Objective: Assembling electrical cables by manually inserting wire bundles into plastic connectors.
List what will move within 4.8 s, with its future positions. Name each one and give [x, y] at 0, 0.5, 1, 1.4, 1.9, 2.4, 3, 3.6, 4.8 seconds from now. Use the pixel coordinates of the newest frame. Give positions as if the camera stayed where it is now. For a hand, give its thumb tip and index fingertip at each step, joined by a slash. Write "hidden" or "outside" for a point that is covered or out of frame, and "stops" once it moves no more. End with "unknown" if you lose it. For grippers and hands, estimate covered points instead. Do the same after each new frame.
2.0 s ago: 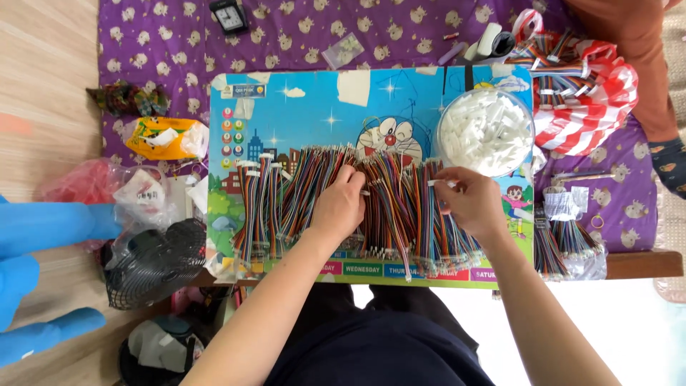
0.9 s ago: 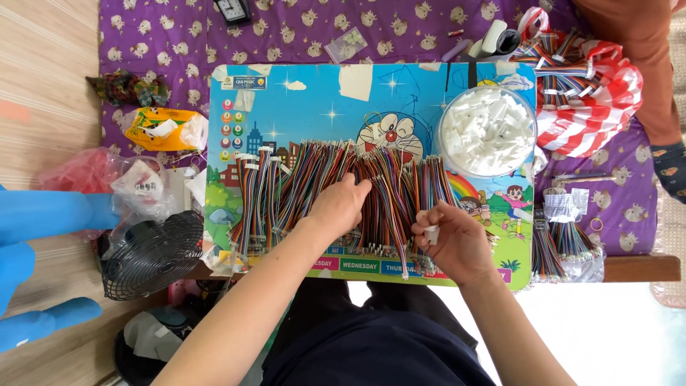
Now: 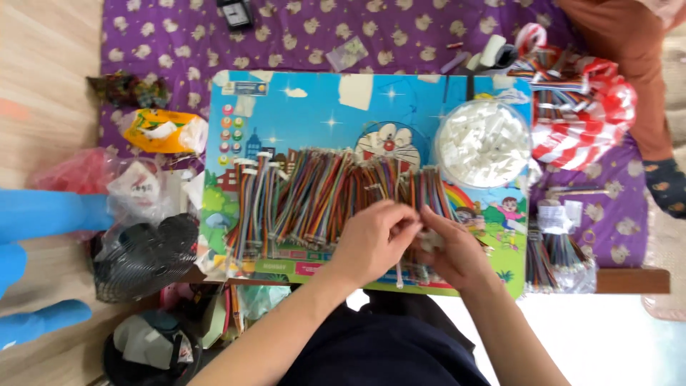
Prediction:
multicolored wire bundle: hidden [424, 222] [416, 221] [396, 221] [363, 235] [353, 255] [362, 271] [360, 270] [351, 283]
handful of white plastic connectors: [428, 240] [432, 264] [436, 289] [434, 297] [425, 302] hidden hidden [419, 269] hidden
left hand: [418, 229]/[416, 225] [432, 272]/[406, 249] [422, 280]/[412, 279] [405, 276]/[419, 274] [371, 205]/[384, 206] [374, 212]/[384, 230] [392, 257]/[400, 258] [380, 282]/[385, 291] [374, 288]/[361, 304]
right hand: [423, 208]/[416, 224] [434, 262]/[436, 289] [418, 259]/[419, 284] [402, 287]/[420, 318] [387, 299]/[408, 322] [406, 270]/[391, 260] [398, 233]/[383, 241] [396, 276]/[382, 248] [396, 277]/[387, 270]

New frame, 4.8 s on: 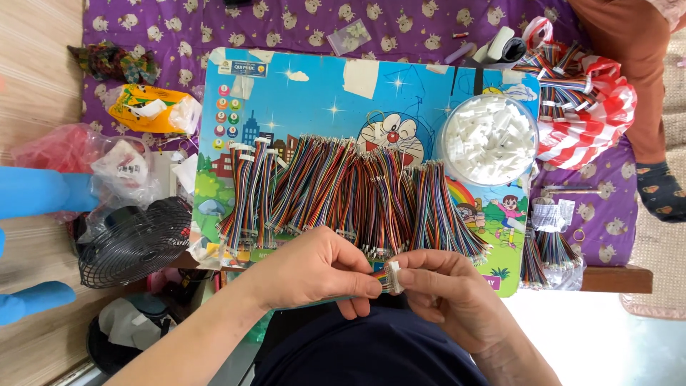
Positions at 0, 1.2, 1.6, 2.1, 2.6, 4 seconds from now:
multicolored wire bundle: [359, 284] [322, 289] [324, 289] [327, 284] [362, 274] [362, 279]
handful of white plastic connectors: hidden [428, 273] [428, 274] [428, 273] [426, 268] [418, 283]
left hand: [383, 290]/[369, 306] [376, 289]/[362, 301] [376, 291]/[361, 302] [378, 281]/[367, 292] [380, 281]/[368, 293] [370, 281]/[348, 305]
right hand: [401, 277]/[392, 270] [394, 281]/[387, 273] [392, 281]/[385, 274] [389, 275]/[386, 274] [392, 273]/[386, 269] [381, 282]/[378, 279]

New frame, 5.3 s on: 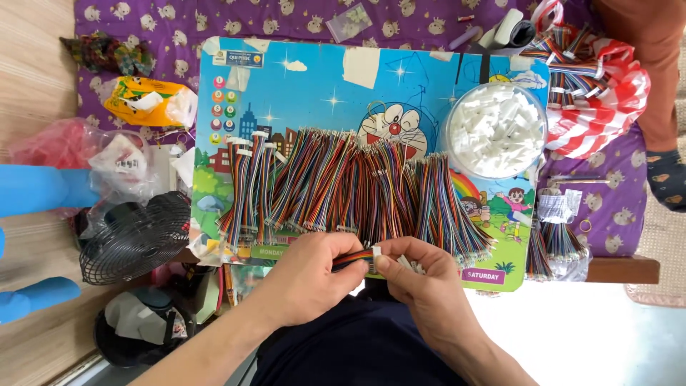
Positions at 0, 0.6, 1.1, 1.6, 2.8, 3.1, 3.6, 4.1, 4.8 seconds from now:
multicolored wire bundle: [348, 261] [243, 196] stops
multicolored wire bundle: hidden hidden [425, 215] [416, 199] [390, 289] [370, 287] [360, 258] [354, 291] [333, 301]
handful of white plastic connectors: [411, 265] hidden hidden hidden hidden hidden [444, 262] [422, 272] [438, 297]
white plastic connector: [376, 256] [250, 149] stops
white plastic connector: hidden hidden hidden hidden hidden hidden [431, 242] [403, 260] [409, 275]
left hand: [365, 266]/[342, 277] [250, 161]/[220, 136] [387, 243]/[390, 234] [424, 265]/[434, 255] [427, 262]/[412, 275] [428, 242]/[429, 252] [397, 243]/[403, 251] [400, 281]/[407, 288] [392, 294]/[390, 302]
right hand: [378, 259]/[377, 256] [433, 258]/[451, 256] [421, 264]/[426, 269] [414, 269]/[411, 287] [434, 227]/[407, 238] [432, 213]/[416, 219] [435, 243]/[415, 222] [414, 272]/[398, 247] [417, 278]/[407, 269]

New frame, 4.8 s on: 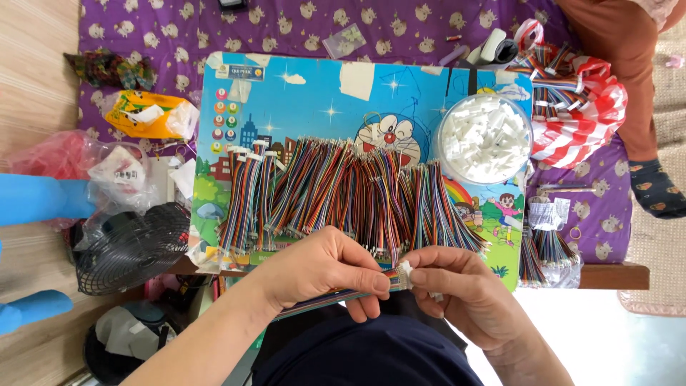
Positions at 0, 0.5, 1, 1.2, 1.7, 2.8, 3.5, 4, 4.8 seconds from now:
multicolored wire bundle: [332, 297] [327, 298] [360, 285] [371, 283] [370, 283] [363, 300] [361, 310] [351, 283] [341, 279]
handful of white plastic connectors: [434, 295] [432, 301] [429, 294] [432, 294] [426, 289] [414, 310] [411, 317] [418, 296] [399, 295]
white plastic connector: [405, 274] [401, 278] [395, 283] [397, 286] [394, 283] [382, 303] [378, 316] [390, 291] [367, 282]
left hand: [389, 288]/[387, 297] [384, 291]/[377, 300] [379, 294]/[367, 303] [380, 288]/[372, 300] [378, 290]/[368, 300] [364, 305]/[349, 327] [367, 314]/[350, 338] [371, 295]/[359, 307] [357, 286]/[337, 293]
right hand: [413, 277]/[403, 269] [406, 283]/[398, 272] [397, 286]/[386, 278] [393, 289]/[386, 283] [393, 284]/[389, 283] [374, 301]/[375, 301] [369, 311]/[371, 314] [383, 287]/[386, 292] [363, 282]/[364, 285]

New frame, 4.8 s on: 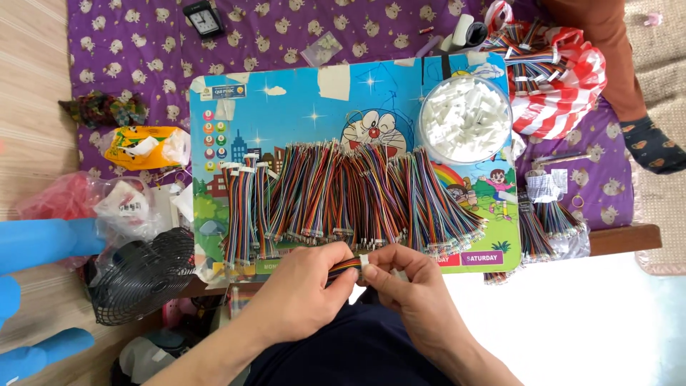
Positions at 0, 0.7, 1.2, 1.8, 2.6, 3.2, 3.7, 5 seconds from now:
multicolored wire bundle: [341, 267] [215, 224] [206, 225] stops
multicolored wire bundle: hidden [421, 205] [376, 193] [353, 241] [341, 280] [320, 271] [333, 271] [300, 285]
handful of white plastic connectors: [400, 276] hidden hidden hidden hidden [417, 257] [406, 273] [415, 256]
white plastic connector: [363, 264] [214, 179] [206, 180] stops
white plastic connector: hidden hidden hidden hidden hidden [403, 233] [380, 248] [380, 256]
left hand: [357, 272]/[339, 282] [223, 181]/[203, 167] [403, 249]/[379, 277] [342, 189]/[358, 184] [387, 242]/[395, 249] [364, 243]/[368, 257] [365, 265]/[369, 274] [356, 275]/[354, 286]
right hand: [363, 268]/[365, 271] [417, 251]/[433, 249] [400, 260]/[412, 263] [380, 306]/[389, 326] [401, 221]/[377, 228] [405, 247]/[389, 216] [381, 245]/[371, 238] [385, 260]/[374, 246]

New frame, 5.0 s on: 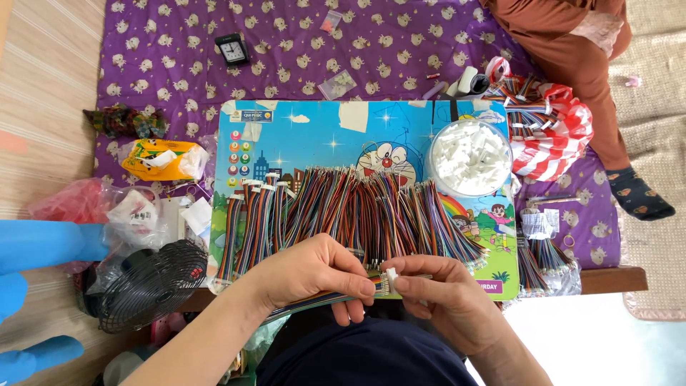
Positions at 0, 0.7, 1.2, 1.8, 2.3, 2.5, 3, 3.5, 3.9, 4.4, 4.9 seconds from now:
multicolored wire bundle: [322, 299] [320, 299] [318, 300] [321, 309] [327, 311] [326, 311] [346, 292] [323, 313] [320, 309] [322, 304] [358, 293]
handful of white plastic connectors: [423, 281] [425, 303] hidden hidden hidden hidden hidden [417, 317] stops
white plastic connector: [391, 279] [388, 285] [389, 284] [396, 293] [403, 292] [400, 291] [397, 295] [386, 289] stops
left hand: [374, 293]/[370, 304] [374, 295]/[367, 305] [372, 296]/[366, 307] [380, 294]/[378, 307] [386, 296]/[381, 312] [383, 295]/[381, 309] [382, 286]/[384, 296] [379, 305]/[377, 315] [375, 302]/[375, 314] [377, 299]/[371, 310] [375, 299]/[367, 305]
right hand: [396, 283]/[386, 269] [394, 288]/[381, 273] [394, 290]/[384, 276] [392, 273]/[384, 291] [394, 270]/[392, 293] [401, 269]/[385, 285] [397, 282]/[386, 288] [390, 292]/[384, 287] [396, 295]/[386, 287] [395, 293]/[386, 286] [391, 290]/[386, 289]

